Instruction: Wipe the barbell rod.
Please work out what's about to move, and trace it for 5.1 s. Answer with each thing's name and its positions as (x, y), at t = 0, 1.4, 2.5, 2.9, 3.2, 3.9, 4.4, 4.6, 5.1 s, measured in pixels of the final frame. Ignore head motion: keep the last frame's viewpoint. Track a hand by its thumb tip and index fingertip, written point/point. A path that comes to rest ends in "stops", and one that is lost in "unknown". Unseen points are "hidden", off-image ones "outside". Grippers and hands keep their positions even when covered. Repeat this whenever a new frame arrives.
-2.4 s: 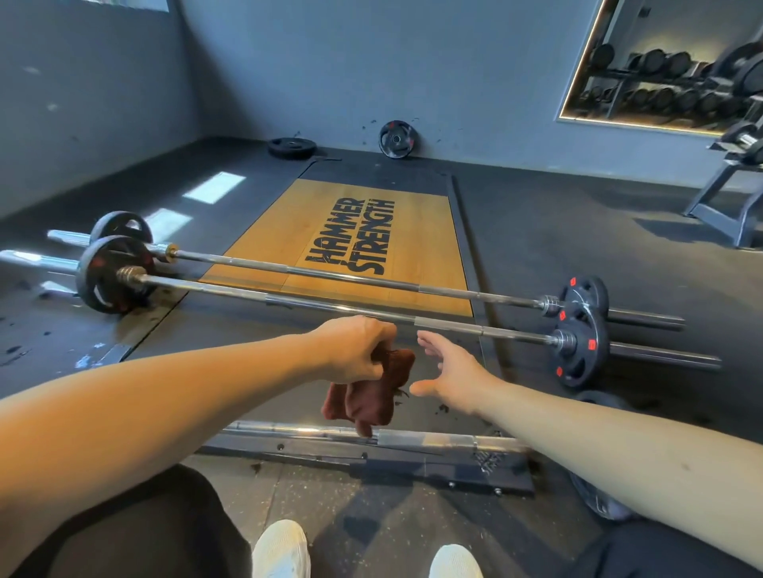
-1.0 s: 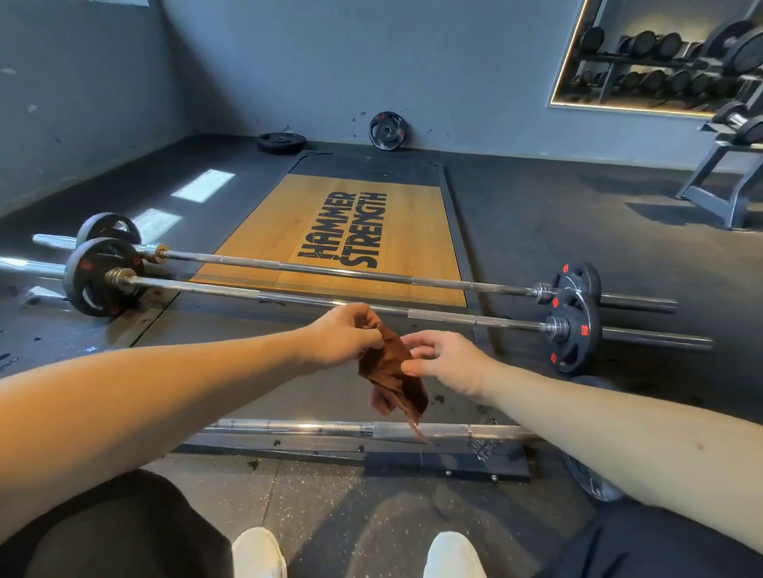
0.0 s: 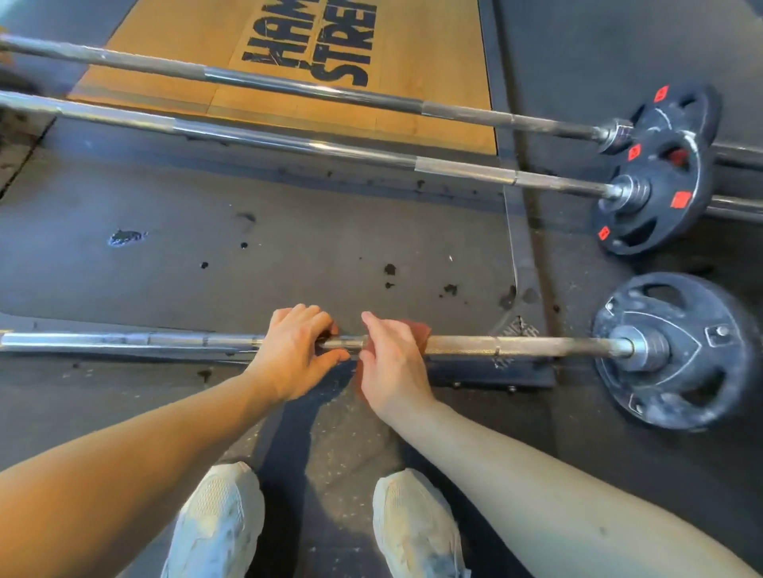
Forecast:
reddish-brown cloth: (399, 343) (494, 303) (412, 265) (537, 278) (484, 298) (505, 315) (460, 313) (508, 310) (523, 315)
steel barbell with dusty black plates: (185, 344) (211, 279) (220, 244) (226, 257) (223, 277) (222, 293) (210, 289) stops
left hand: (346, 353)/(335, 342) (354, 282)/(348, 278) (356, 242)/(347, 249) (353, 263)/(343, 266) (354, 285)/(344, 285) (356, 300)/(344, 299) (381, 303)/(363, 280) (430, 319)/(412, 283) (446, 305)/(417, 292)
right hand: (371, 349)/(372, 311) (500, 301)/(491, 282) (422, 270)/(414, 257) (529, 282)/(519, 265) (484, 301)/(475, 287) (516, 321)/(507, 309) (466, 304)/(457, 292) (518, 303)/(514, 289) (536, 306)/(535, 292)

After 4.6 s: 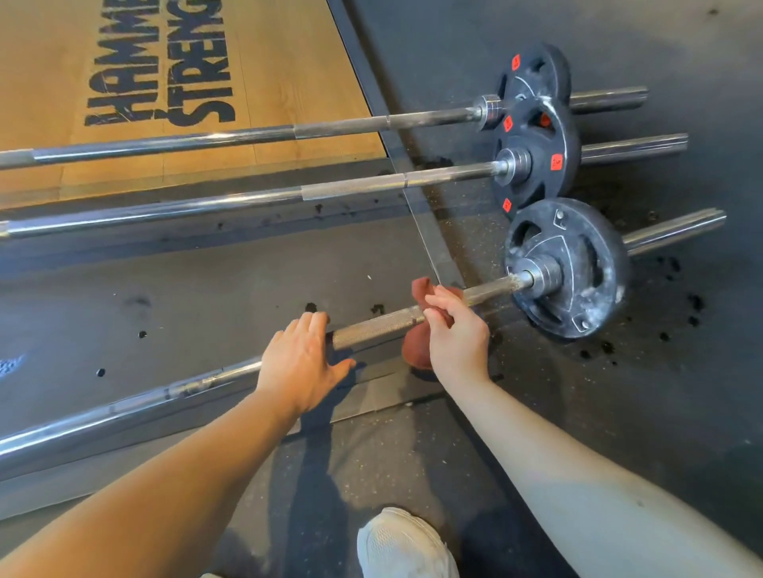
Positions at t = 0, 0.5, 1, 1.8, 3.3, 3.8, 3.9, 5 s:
reddish-brown cloth: (427, 322) (443, 321) (460, 316) (487, 300) (329, 356) (361, 334) (328, 340) (435, 314)
steel barbell with dusty black plates: (83, 422) (77, 422) (113, 413) (134, 403) (70, 424) (72, 420) (73, 420) (97, 412)
left hand: (354, 356)/(326, 323) (365, 336)/(333, 332) (370, 333)/(337, 340) (351, 332)/(328, 337) (268, 366)/(256, 362) (265, 364)/(255, 360) (259, 364)/(253, 360) (282, 361)/(264, 358)
right hand: (433, 312)/(425, 299) (451, 309)/(447, 295) (472, 308)/(466, 292) (496, 304)/(483, 287) (336, 352)/(320, 340) (363, 340)/(352, 330) (318, 355)/(305, 347) (445, 319)/(431, 311)

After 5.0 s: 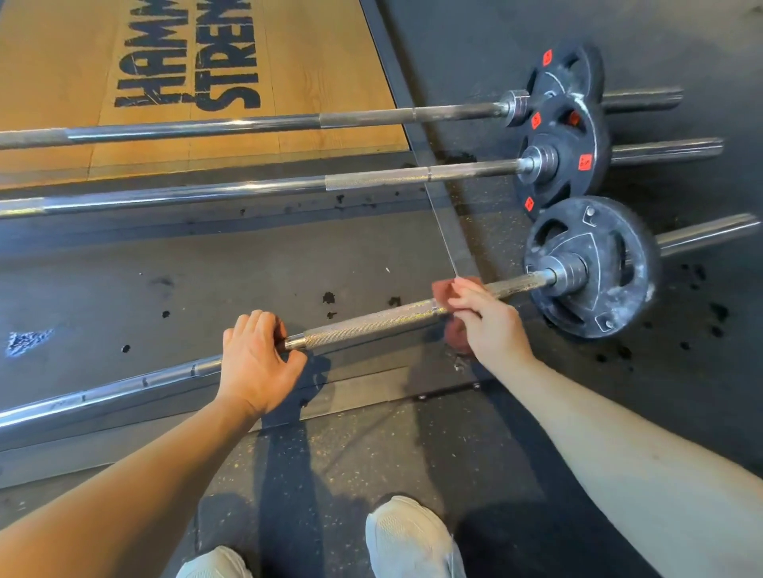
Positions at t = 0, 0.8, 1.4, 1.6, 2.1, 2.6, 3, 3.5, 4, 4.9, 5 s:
reddish-brown cloth: (453, 310) (472, 307) (507, 312) (509, 311) (387, 331) (424, 313) (500, 300) (384, 338) (458, 314) (472, 300) (422, 317)
steel barbell with dusty black plates: (125, 386) (125, 387) (161, 379) (161, 378) (163, 380) (136, 383) (133, 385) (141, 384) (99, 394) (114, 391) (110, 392)
left hand: (300, 347)/(284, 343) (345, 346)/(320, 327) (380, 328)/(343, 321) (383, 318)/(342, 321) (338, 338)/(326, 331) (332, 338)/(320, 331) (333, 338)/(321, 330) (337, 341)/(319, 332) (346, 341)/(314, 332) (294, 351)/(285, 343) (291, 351)/(282, 342)
right hand: (463, 315)/(449, 306) (475, 310)/(464, 301) (518, 305)/(512, 289) (520, 306)/(516, 287) (400, 329)/(384, 312) (424, 317)/(409, 298) (507, 300)/(494, 285) (397, 330)/(382, 322) (468, 306)/(456, 291) (464, 314)/(449, 300) (427, 319)/(411, 307)

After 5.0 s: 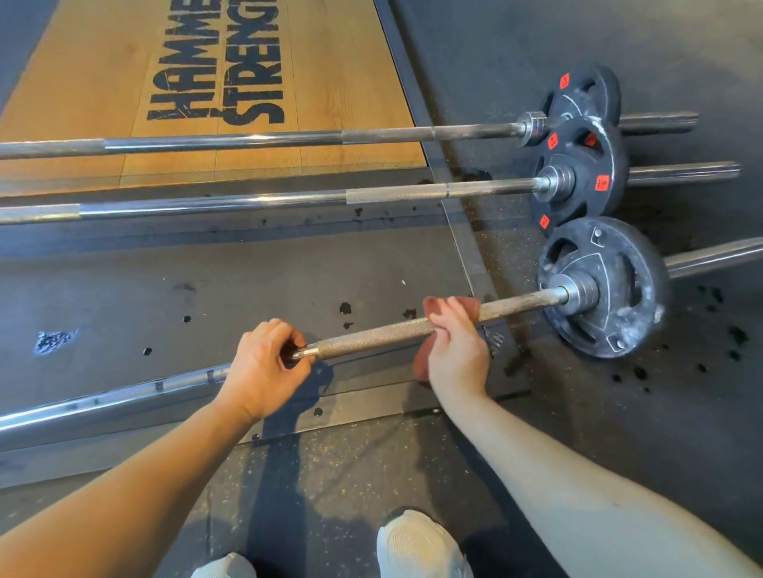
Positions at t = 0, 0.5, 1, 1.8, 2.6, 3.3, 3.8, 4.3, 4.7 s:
reddish-brown cloth: (439, 330) (506, 321) (519, 312) (404, 341) (461, 316) (421, 332) (380, 347) (409, 339) (325, 369)
steel barbell with dusty black plates: (137, 392) (146, 391) (148, 388) (144, 390) (171, 384) (160, 387) (130, 391) (130, 394) (146, 390)
left hand: (309, 359)/(301, 350) (372, 356)/(354, 336) (369, 348)/(350, 339) (369, 345)/(348, 337) (374, 346)/(355, 338) (369, 348)/(354, 336) (292, 361)/(281, 355) (287, 361)/(276, 355) (271, 357)/(265, 344)
right hand: (443, 332)/(428, 320) (513, 321)/(501, 312) (523, 315)/(512, 295) (411, 341)/(392, 330) (467, 331)/(450, 319) (425, 334)/(408, 320) (383, 351)/(365, 341) (411, 337)/(397, 324) (321, 342)/(307, 320)

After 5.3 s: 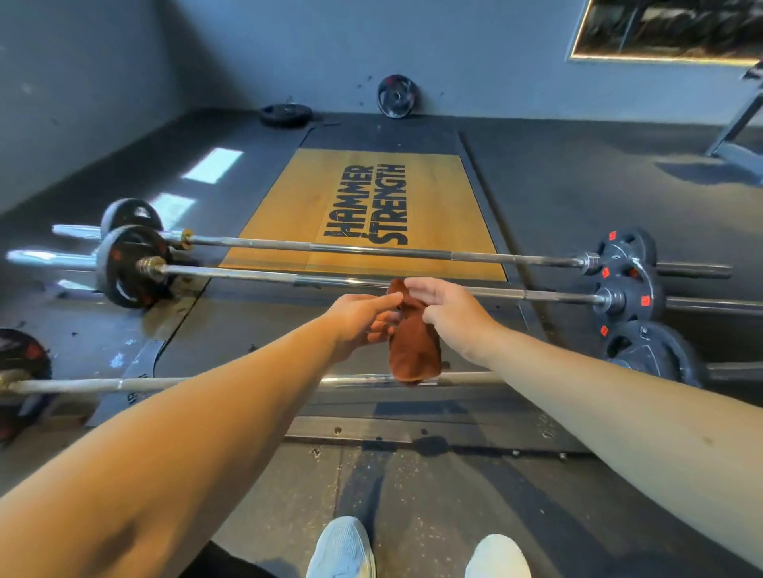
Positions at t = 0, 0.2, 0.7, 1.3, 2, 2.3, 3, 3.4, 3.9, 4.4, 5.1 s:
reddish-brown cloth: (412, 337) (389, 328) (300, 336) (275, 360) (253, 380) (262, 354) (327, 367) (322, 392) (289, 413) (398, 390) (366, 379)
left hand: (400, 296)/(400, 311) (376, 286)/(378, 294) (278, 287)/(253, 285) (304, 329)/(283, 327) (245, 360)/(246, 358) (262, 347)/(262, 347) (319, 361)/(324, 349) (316, 380)/(315, 372) (284, 396)/(278, 380) (386, 375)/(384, 360) (313, 385)/(308, 377)
right hand: (426, 315)/(405, 280) (401, 311)/(386, 248) (309, 325)/(310, 276) (299, 347)/(297, 332) (265, 369)/(265, 366) (275, 343)/(277, 350) (340, 346)/(340, 351) (339, 380)/(352, 375) (326, 395)/(326, 388) (423, 365)/(428, 364) (358, 373)/(364, 361)

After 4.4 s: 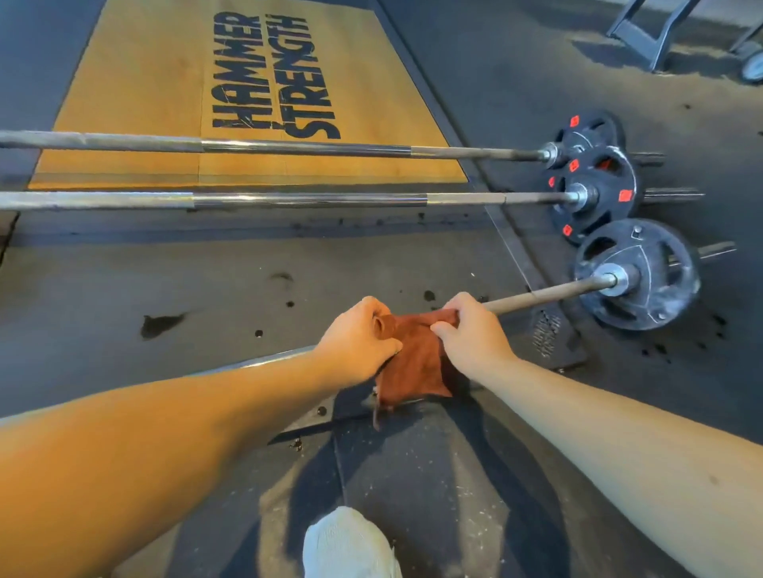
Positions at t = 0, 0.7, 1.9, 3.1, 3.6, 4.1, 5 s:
reddish-brown cloth: (414, 355) (359, 345) (252, 371) (314, 350) (355, 327) (358, 338) (262, 334)
steel barbell with dusty black plates: (286, 359) (294, 354) (289, 359) (273, 356) (273, 340) (276, 345) (282, 329)
left hand: (397, 340)/(389, 319) (282, 369)/(274, 360) (98, 407)/(74, 395) (82, 400)/(69, 403) (86, 366)/(76, 374) (91, 347)/(74, 361) (98, 335)/(87, 349)
right hand: (438, 315)/(444, 313) (349, 340)/(347, 319) (202, 384)/(209, 348) (297, 348)/(294, 338) (330, 315)/(336, 325) (337, 322)/(336, 333) (227, 331)/(225, 326)

